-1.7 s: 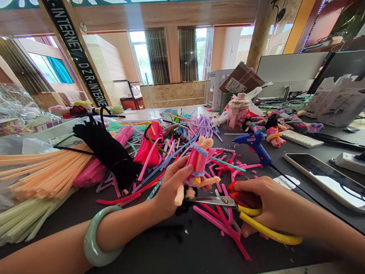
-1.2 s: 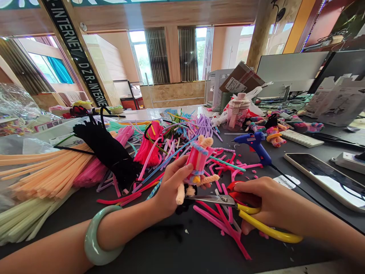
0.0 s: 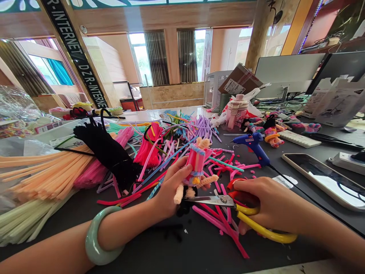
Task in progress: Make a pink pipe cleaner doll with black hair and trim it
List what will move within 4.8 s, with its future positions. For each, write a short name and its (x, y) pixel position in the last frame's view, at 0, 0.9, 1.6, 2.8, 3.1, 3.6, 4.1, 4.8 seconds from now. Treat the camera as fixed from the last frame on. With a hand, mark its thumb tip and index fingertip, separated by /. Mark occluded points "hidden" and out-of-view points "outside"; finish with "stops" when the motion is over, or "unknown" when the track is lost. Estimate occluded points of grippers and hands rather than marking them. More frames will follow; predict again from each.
scissors with red and yellow handles: (235, 203) (235, 200) (237, 192) (236, 203) (236, 205) (237, 202) (238, 200) (242, 185)
left hand: (198, 165)/(196, 163) (196, 159)/(195, 168) (195, 163)/(193, 161) (200, 167)/(197, 161) (203, 168)/(199, 160) (200, 167)/(198, 160) (197, 164)/(195, 159) (191, 158)/(188, 162)
right hand: (233, 224)/(244, 209) (233, 212)/(242, 200) (231, 200)/(237, 185) (235, 225)/(248, 208) (238, 232)/(249, 210) (241, 228)/(253, 208) (242, 224)/(247, 204) (235, 207)/(243, 191)

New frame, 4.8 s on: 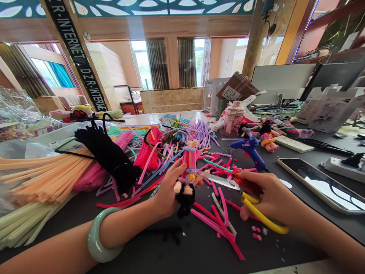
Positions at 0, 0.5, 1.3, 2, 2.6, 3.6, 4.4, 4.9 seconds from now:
pink pipe cleaner doll with black hair: (189, 175) (187, 174) (190, 180) (189, 181) (188, 179) (185, 177) (184, 164) (188, 182)
scissors with red and yellow handles: (240, 188) (245, 171) (236, 182) (235, 184) (236, 183) (239, 177) (243, 177) (246, 169)
left hand: (191, 162)/(187, 165) (191, 162)/(193, 168) (193, 166)/(201, 181) (194, 169)/(201, 181) (194, 168)/(199, 184) (190, 166)/(191, 170) (194, 165)/(184, 160) (196, 165)/(199, 171)
right hand: (232, 210)/(241, 194) (232, 183)/(247, 175) (232, 192)/(236, 177) (234, 190)/(239, 182) (235, 189)/(241, 184) (232, 185)/(242, 178) (232, 185)/(246, 183) (239, 175)/(249, 168)

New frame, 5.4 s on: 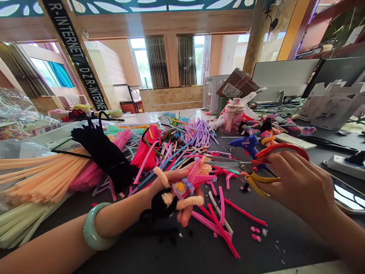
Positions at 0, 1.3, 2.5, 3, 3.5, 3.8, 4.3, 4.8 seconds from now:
pink pipe cleaner doll with black hair: (181, 187) (184, 185) (186, 190) (185, 190) (187, 189) (188, 191) stops
scissors with red and yellow handles: (251, 167) (247, 168) (245, 172) stops
left hand: (186, 169)/(194, 193) (191, 172)/(196, 208) (193, 175)/(207, 185) (194, 175)/(213, 195) (195, 174)/(211, 179) (197, 178)/(215, 185) (197, 175)/(214, 171) (196, 176)/(211, 169)
right hand: (256, 166)/(265, 167) (244, 171)/(252, 162) (247, 175)/(252, 166) (247, 175)/(252, 168) (242, 177)/(250, 166) (242, 177)/(250, 168) (240, 179)/(250, 168) (243, 176)/(251, 168)

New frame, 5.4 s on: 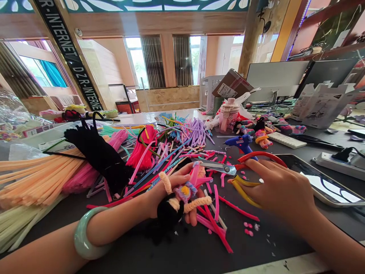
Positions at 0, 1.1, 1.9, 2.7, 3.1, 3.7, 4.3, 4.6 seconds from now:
pink pipe cleaner doll with black hair: (185, 191) (187, 194) (188, 197) (188, 194) (187, 193) (189, 195) stops
left hand: (190, 174)/(203, 163) (192, 177)/(204, 162) (194, 181)/(201, 160) (193, 179)/(199, 157) (192, 179)/(198, 158) (199, 181)/(199, 158) (201, 185)/(199, 160) (202, 187)/(200, 161)
right hand: (240, 172)/(245, 166) (236, 174)/(242, 166) (239, 175)/(242, 167) (235, 172)/(242, 163) (237, 172)/(242, 164) (239, 173)/(245, 166) (237, 175)/(242, 169) (233, 176)/(241, 168)

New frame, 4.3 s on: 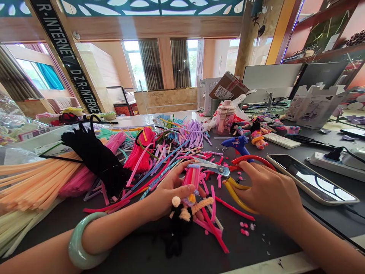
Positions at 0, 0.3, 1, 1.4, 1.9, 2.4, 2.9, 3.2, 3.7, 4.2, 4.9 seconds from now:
pink pipe cleaner doll with black hair: (188, 198) (187, 198) (187, 197) (188, 199) (189, 198) (189, 199) (189, 198) (190, 201) (189, 200) (189, 199) (192, 206)
left hand: (197, 186)/(195, 161) (198, 188)/(197, 162) (197, 188)/(195, 160) (198, 189)/(198, 163) (198, 191)/(198, 163) (199, 191)/(198, 163) (200, 189)/(198, 164) (200, 193)/(198, 166) (200, 193)/(197, 165) (199, 193)/(198, 165) (200, 202)/(204, 172)

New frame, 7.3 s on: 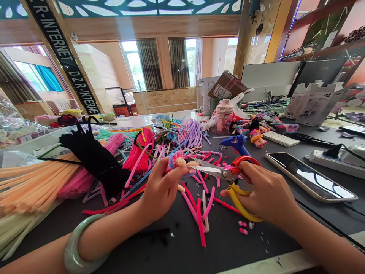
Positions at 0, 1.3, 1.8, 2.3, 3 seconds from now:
pink pipe cleaner doll with black hair: (178, 166) (177, 162) (178, 165) (178, 166) (187, 170)
scissors with red and yellow handles: (232, 175) (230, 176) (229, 176) (229, 179) (234, 183)
left hand: (174, 173)/(188, 171) (176, 171)/(188, 166) (177, 173)/(188, 170) (175, 174)/(188, 170) (184, 176)/(200, 175)
right hand: (226, 183)/(237, 177) (224, 181)/(236, 178) (224, 184)/(232, 175) (221, 189)/(230, 180) (228, 190)/(239, 188)

